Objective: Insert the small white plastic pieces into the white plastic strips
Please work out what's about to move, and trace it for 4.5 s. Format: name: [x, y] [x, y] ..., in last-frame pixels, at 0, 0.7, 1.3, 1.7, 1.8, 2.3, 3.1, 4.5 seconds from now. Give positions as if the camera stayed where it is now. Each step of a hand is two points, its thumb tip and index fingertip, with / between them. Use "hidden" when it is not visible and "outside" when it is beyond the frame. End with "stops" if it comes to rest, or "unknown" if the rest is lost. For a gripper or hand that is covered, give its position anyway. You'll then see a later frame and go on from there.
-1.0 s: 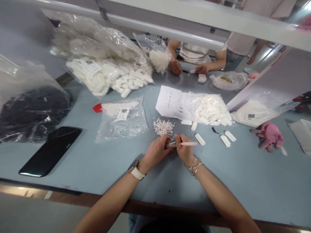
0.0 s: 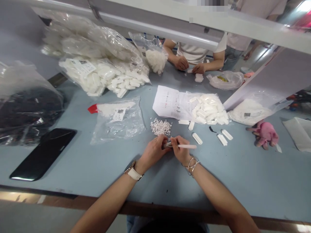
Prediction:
white pen-like tool: [187, 146] [183, 143] [188, 145] [187, 145] [187, 145] [182, 146] [184, 147] [192, 141]
right hand: [172, 139]/[172, 146] [170, 136]/[172, 145] [173, 138]/[173, 145] [171, 138]/[172, 145] [171, 138]/[172, 145] [169, 140]/[171, 146] [168, 140]/[170, 146] [179, 135]/[179, 143]

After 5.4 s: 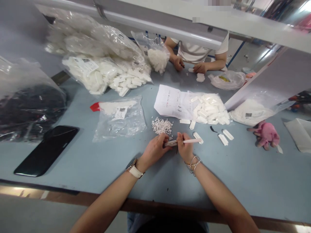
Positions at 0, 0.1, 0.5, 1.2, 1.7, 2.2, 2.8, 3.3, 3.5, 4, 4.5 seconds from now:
white pen-like tool: [191, 141] [191, 141] [190, 145] [195, 141] [196, 140] [194, 130] [178, 131] [219, 121] [244, 125] [231, 128] [226, 138]
white plastic strip: [171, 143] [171, 143] [171, 143] [171, 143] [171, 143] [172, 142] [170, 140] [221, 123] [235, 130] [236, 133] [240, 133]
white plastic strip: [223, 139] [223, 139] [223, 139] [223, 139] [223, 139] [223, 139] [223, 139] [223, 139] [223, 139] [218, 139] [215, 146]
white plastic strip: [228, 135] [228, 135] [228, 135] [228, 135] [228, 135] [228, 135] [228, 135] [228, 135] [228, 135] [225, 140] [222, 139]
left hand: [169, 146]/[168, 140] [169, 146]/[168, 141] [168, 147]/[168, 140] [169, 147]/[168, 140] [169, 147]/[168, 140] [170, 145]/[167, 138] [171, 143]/[165, 136] stops
right hand: [178, 134]/[179, 143] [178, 134]/[179, 143] [177, 136]/[178, 144] [181, 133]/[181, 142] [183, 131]/[181, 141] [182, 129]/[183, 135] [171, 140]/[171, 141] [209, 124]/[208, 127] [231, 129]/[231, 133] [223, 134]/[224, 137] [223, 142]/[226, 142]

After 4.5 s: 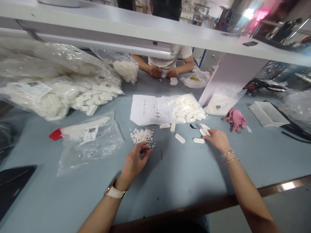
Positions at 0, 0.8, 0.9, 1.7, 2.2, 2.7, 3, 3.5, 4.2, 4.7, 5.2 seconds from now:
white pen-like tool: [206, 131] [205, 132] [198, 139] [216, 125] [218, 121] [181, 138] [168, 145] [164, 141] [155, 142] [154, 145] [153, 147]
white plastic strip: [180, 138] [180, 138] [180, 138] [180, 138] [180, 138] [180, 139] [167, 149] [156, 152] [154, 153] [152, 150] [151, 151]
white plastic strip: [198, 140] [198, 140] [196, 141] [207, 134] stops
white plastic strip: [203, 133] [203, 133] [203, 133] [207, 129] stops
left hand: [150, 149]/[148, 144] [151, 148]/[148, 144] [151, 148]/[148, 144] [151, 149]/[148, 144] [151, 149]/[149, 145] [151, 149]/[150, 149] [154, 152]/[152, 148] [153, 155]/[152, 150] [151, 155]/[151, 153] [153, 151]/[151, 151] [153, 152]/[148, 155]
right hand: [204, 135]/[207, 134] [202, 137]/[202, 136] [199, 142]/[198, 139] [213, 128]/[214, 130] [212, 122]/[209, 128] [179, 141]/[179, 137] [166, 152]/[165, 147] [158, 151]/[159, 140] [157, 143]/[155, 142] [154, 147]/[152, 148] [153, 149]/[151, 150]

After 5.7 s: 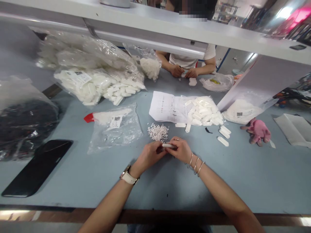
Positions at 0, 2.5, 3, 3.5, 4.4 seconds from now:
white pen-like tool: [168, 146] [170, 138] [171, 138] [170, 138] [171, 140]
right hand: [166, 148]/[166, 148] [170, 140]/[169, 139] [170, 140]/[169, 138] [170, 140]/[169, 139] [173, 143]/[169, 140]

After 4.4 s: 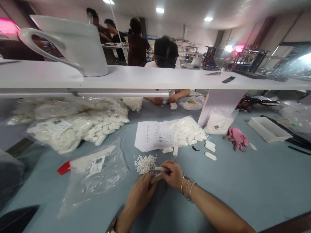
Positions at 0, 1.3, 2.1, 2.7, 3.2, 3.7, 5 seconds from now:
white plastic strip: [156, 178] [155, 176] [161, 175] [148, 167] [151, 168] [155, 173] [147, 168]
left hand: [155, 180]/[156, 178] [156, 178]/[155, 177] [158, 179]/[158, 178] [147, 171]/[144, 169] [151, 173]/[148, 172] [154, 176]/[153, 176] [147, 172]/[143, 171]
right hand: [162, 171]/[158, 169] [158, 175]/[156, 170] [158, 180]/[158, 171] [160, 171]/[158, 171] [160, 168]/[158, 168] [157, 173]/[156, 166] [158, 176]/[159, 176]

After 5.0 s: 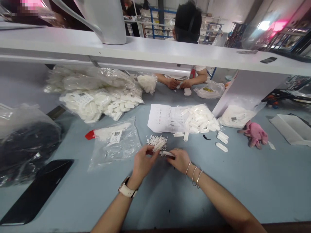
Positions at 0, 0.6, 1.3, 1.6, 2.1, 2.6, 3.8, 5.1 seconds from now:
white pen-like tool: [168, 153] [167, 154] [171, 149] [172, 149] [172, 149] [172, 148] [174, 151] [165, 154]
white plastic strip: [158, 147] [160, 147] [165, 153] [165, 153] [166, 153] [167, 155] [170, 159] [155, 149]
left hand: [158, 151]/[155, 149] [159, 151]/[156, 150] [164, 155]/[162, 155] [164, 156]/[163, 155] [164, 157]/[163, 156] [166, 158]/[164, 158] [169, 161]/[167, 163] [157, 150]/[156, 148]
right hand: [167, 156]/[168, 156] [169, 155]/[167, 154] [170, 150]/[166, 151] [170, 150]/[167, 150] [169, 151]/[165, 149] [169, 155]/[166, 150] [170, 163]/[166, 154] [166, 155]/[164, 152]

